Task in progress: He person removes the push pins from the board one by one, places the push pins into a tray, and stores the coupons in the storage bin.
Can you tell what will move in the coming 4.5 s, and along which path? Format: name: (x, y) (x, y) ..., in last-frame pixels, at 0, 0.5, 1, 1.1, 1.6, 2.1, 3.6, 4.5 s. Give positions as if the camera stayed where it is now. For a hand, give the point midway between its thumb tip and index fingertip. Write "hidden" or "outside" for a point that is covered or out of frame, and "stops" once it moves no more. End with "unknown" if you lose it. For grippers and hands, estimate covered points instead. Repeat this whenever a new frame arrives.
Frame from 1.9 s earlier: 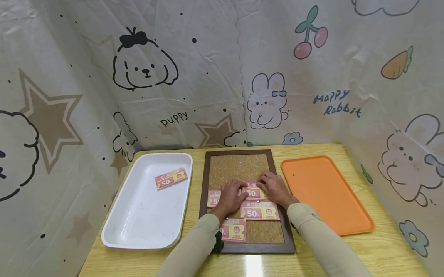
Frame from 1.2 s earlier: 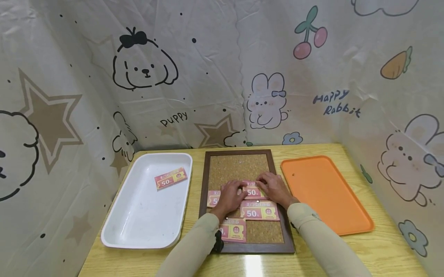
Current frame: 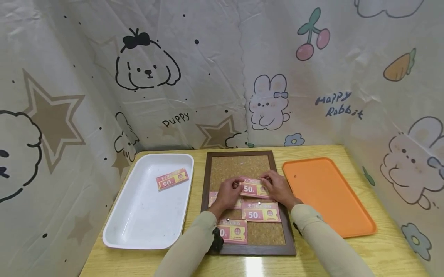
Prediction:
pink and yellow coupon: (254, 189) (251, 184) (246, 180) (245, 179) (238, 172) (231, 169) (212, 163) (194, 164)
small metal push pin: (261, 179) (263, 176) (264, 173) (264, 173) (266, 172) (269, 172) (279, 171) (291, 173)
left hand: (243, 182) (238, 179) (233, 175) (231, 175) (224, 169) (218, 166) (199, 162) (181, 163)
right hand: (260, 177) (261, 175) (263, 173) (263, 173) (265, 172) (267, 171) (277, 171) (288, 172)

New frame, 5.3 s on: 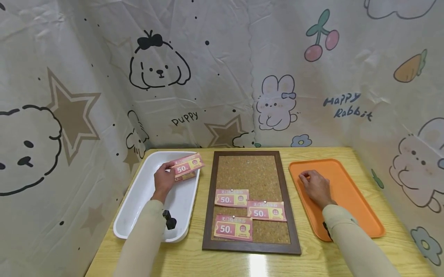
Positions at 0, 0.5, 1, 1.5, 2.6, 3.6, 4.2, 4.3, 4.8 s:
pink and yellow coupon: (186, 165) (182, 168) (177, 172) (177, 177) (178, 182) stops
left hand: (175, 165) (170, 169) (166, 173) (167, 176) (173, 165) unknown
right hand: (298, 175) (299, 176) (298, 177) (298, 178) (294, 170) (282, 169) (272, 168) (271, 169) (263, 172)

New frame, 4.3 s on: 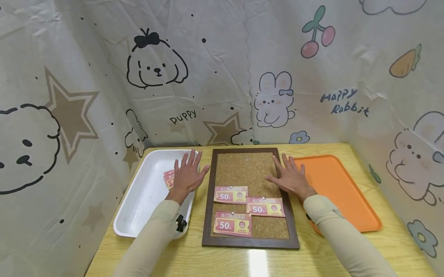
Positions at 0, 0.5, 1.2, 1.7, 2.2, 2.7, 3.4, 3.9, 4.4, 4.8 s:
left hand: (205, 158) (214, 161) (221, 167) (223, 172) (224, 178) (224, 181) (224, 183) (224, 187) stops
right hand: (269, 166) (261, 169) (251, 174) (244, 177) (239, 181) (236, 181) (232, 184) stops

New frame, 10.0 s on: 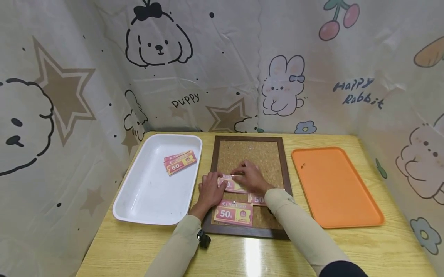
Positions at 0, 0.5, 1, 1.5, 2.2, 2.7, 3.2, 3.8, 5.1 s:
pink and yellow coupon: (232, 184) (232, 184) (232, 184) (232, 184) (232, 184) (232, 184) (232, 182) (233, 178) (230, 165)
small metal push pin: (232, 175) (232, 175) (232, 175) (233, 174) (233, 174) (233, 173) (234, 171) (241, 167) (256, 163)
left hand: (224, 178) (224, 177) (224, 177) (224, 177) (224, 177) (221, 177) (220, 175) (221, 170) (214, 160)
right hand: (232, 176) (231, 175) (231, 175) (232, 175) (232, 174) (232, 173) (234, 171) (240, 166) (255, 162)

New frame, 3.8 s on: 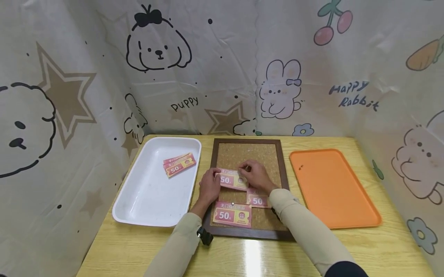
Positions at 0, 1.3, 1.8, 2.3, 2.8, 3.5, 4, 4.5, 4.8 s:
pink and yellow coupon: (232, 179) (229, 167) (223, 166) (214, 165) (209, 166) (199, 168) (192, 168) (190, 168) (187, 169)
small metal push pin: (239, 169) (254, 165) (257, 164) (261, 165) (265, 167) (274, 170) (280, 171) (283, 173) (287, 173)
left hand: (220, 171) (213, 162) (207, 162) (199, 162) (194, 165) (184, 168) (178, 169) (176, 171) (174, 173)
right hand: (238, 168) (254, 164) (257, 163) (260, 164) (264, 166) (272, 169) (279, 170) (281, 171) (285, 171)

